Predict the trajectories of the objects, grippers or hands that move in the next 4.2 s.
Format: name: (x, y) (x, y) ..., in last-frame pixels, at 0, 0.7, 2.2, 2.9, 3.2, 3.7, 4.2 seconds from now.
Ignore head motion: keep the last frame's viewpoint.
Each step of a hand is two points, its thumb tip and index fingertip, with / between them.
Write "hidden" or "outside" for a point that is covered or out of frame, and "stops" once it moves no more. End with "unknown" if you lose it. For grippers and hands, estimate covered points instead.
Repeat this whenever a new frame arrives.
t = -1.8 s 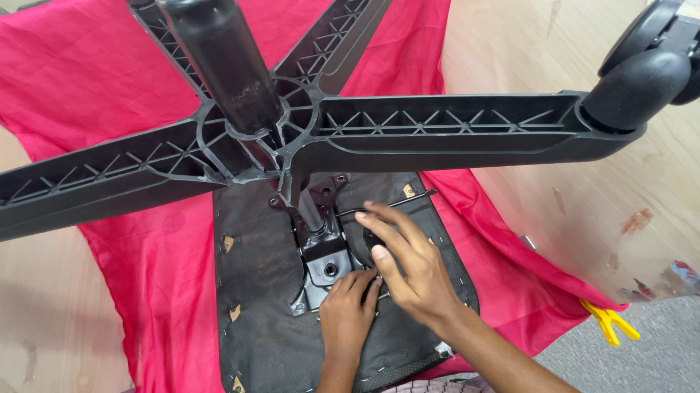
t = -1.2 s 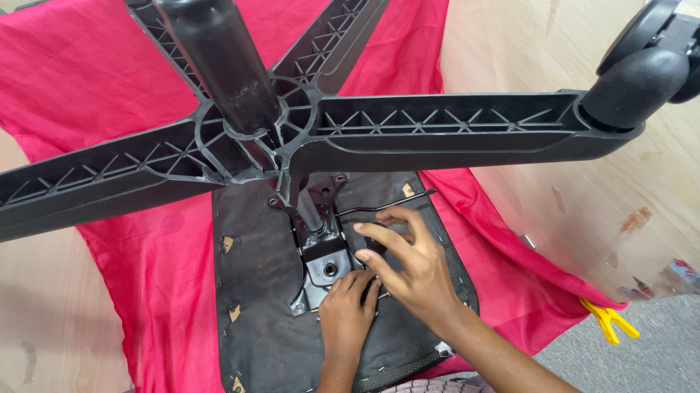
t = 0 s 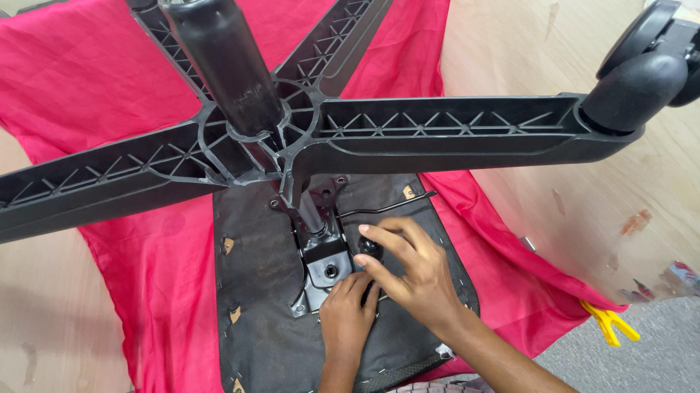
right hand: (359, 260)/(364, 226) (364, 253)/(365, 227) (383, 248)/(373, 226) (384, 252)/(376, 225) (380, 248)/(374, 227) stops

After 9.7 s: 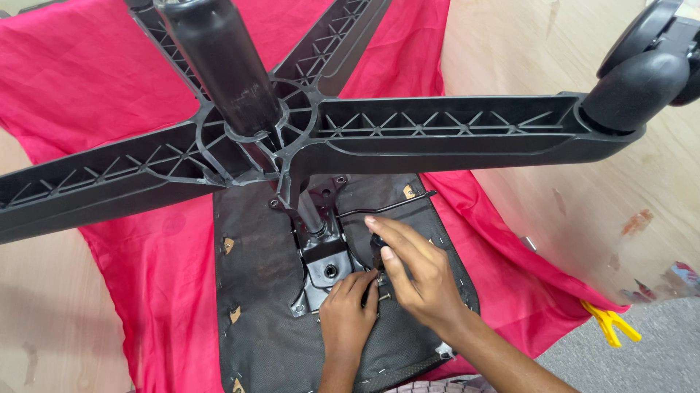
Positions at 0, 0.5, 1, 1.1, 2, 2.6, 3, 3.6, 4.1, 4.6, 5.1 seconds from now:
left hand: (374, 284)/(373, 272) (379, 285)/(369, 268) (377, 285)/(368, 265) (377, 285)/(368, 265) (378, 287)/(369, 267) (376, 286)/(368, 269) (377, 286)/(367, 265) (381, 289)/(358, 260) (379, 289)/(357, 260) (344, 302)/(347, 294) (327, 339)/(315, 322)
right hand: (384, 253)/(376, 226) (369, 256)/(370, 233) (386, 251)/(374, 228) (376, 248)/(368, 227) (369, 251)/(372, 236) (370, 254)/(365, 236) (369, 251)/(372, 228) (379, 252)/(371, 229) (367, 251)/(373, 225) (378, 243)/(387, 213) (382, 240)/(388, 213)

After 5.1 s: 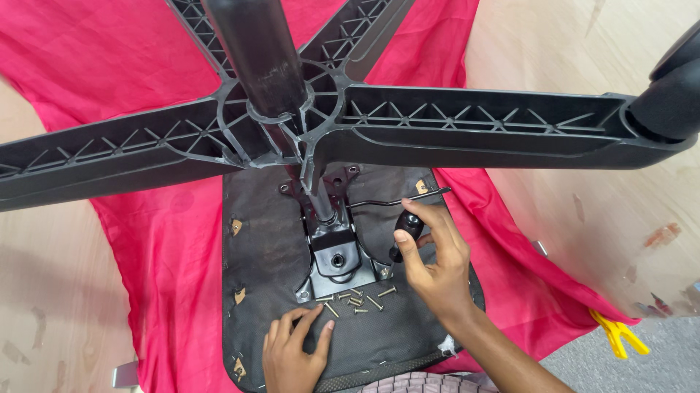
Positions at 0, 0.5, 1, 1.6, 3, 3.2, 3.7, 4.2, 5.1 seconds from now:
black-handled screwdriver: (406, 233) (395, 237) (393, 240) (394, 241) (394, 232) (413, 238) (359, 256) (379, 254) (384, 257)
silver screw: (331, 310) (329, 311) hidden hidden (335, 273) (338, 266) (342, 260) (361, 258) (366, 259)
left hand: (330, 325)/(319, 307) (334, 313)/(327, 306) (357, 313)/(347, 301) (350, 313)/(339, 310) (334, 281)/(330, 270) (336, 274)/(333, 266) (336, 263)/(347, 263) (335, 285)/(295, 266) (324, 299)/(292, 292)
right hand: (399, 230)/(407, 203) (387, 238)/(392, 210) (383, 243)/(387, 214) (384, 243)/(388, 216) (403, 203)/(395, 199) (404, 186)/(401, 181) (342, 266)/(346, 255) (363, 254)/(366, 250) (368, 257)/(373, 256)

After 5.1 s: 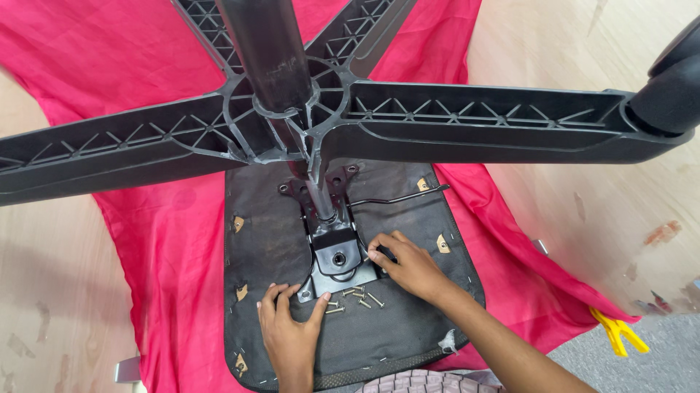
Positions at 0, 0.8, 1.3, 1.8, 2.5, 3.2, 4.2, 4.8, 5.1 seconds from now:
black-handled screwdriver: (386, 254) (388, 254) (390, 252) (395, 253) (400, 250) (397, 252) (396, 255) (408, 259) (408, 255)
black five-leg chair base with column and mounting plate: (285, 112) (276, 109) (276, 101) (265, 109) (263, 105) (277, 95) (268, 101) (278, 100) (282, 95)
silver screw: (369, 257) (371, 257) (369, 255) (374, 255) (376, 249) (374, 252) (372, 255) (378, 248) (377, 245)
left hand: (327, 296)/(295, 289) (330, 298)/(303, 289) (324, 285)/(305, 270) (335, 189)/(310, 175) (337, 180)/(335, 167) (346, 176)/(345, 160) (335, 174)/(333, 166) (316, 250)/(299, 229) (312, 281)/(298, 267)
right hand: (370, 255)/(375, 253) (372, 253)/(376, 249) (372, 253)/(377, 248) (377, 249)/(378, 247) stops

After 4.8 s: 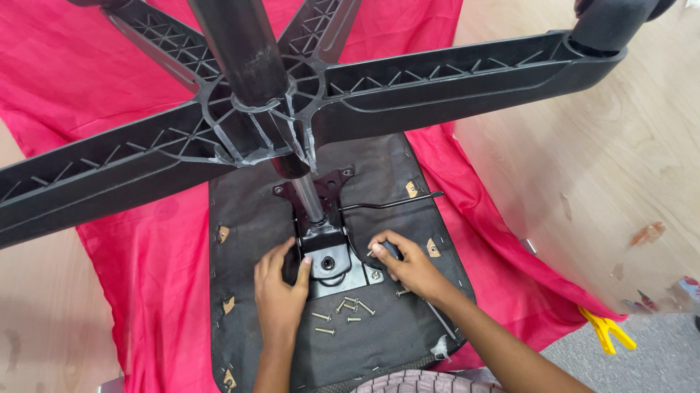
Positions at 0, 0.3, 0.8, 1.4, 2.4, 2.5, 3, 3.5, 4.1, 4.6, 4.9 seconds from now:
black-handled screwdriver: (400, 262) (400, 259) (390, 262) (382, 265) hidden hidden (328, 271) (328, 271) (310, 261) (272, 261) (267, 279)
silver screw: (371, 253) (369, 250) (364, 265) hidden (287, 292) (287, 294) (291, 295) (293, 295) (293, 292) hidden hidden
left hand: (309, 259)/(290, 239) (306, 291)/(292, 278) (294, 290)/(290, 284) (285, 298)/(282, 287) (288, 300)/(281, 291) (289, 298)/(276, 284) (291, 303)/(286, 292) (294, 301)/(286, 289) (293, 299)/(288, 289) (292, 302)/(285, 292) (291, 310)/(284, 302)
right hand: (374, 249)/(371, 251) (373, 250)/(374, 250) (365, 263)/(370, 260) (363, 272)/(366, 263) (285, 297)/(290, 287) (288, 292)/(291, 284) (301, 270)/(304, 265) (303, 270)/(304, 264) (288, 267)/(281, 244) (258, 276)/(256, 252) (253, 293)/(250, 267)

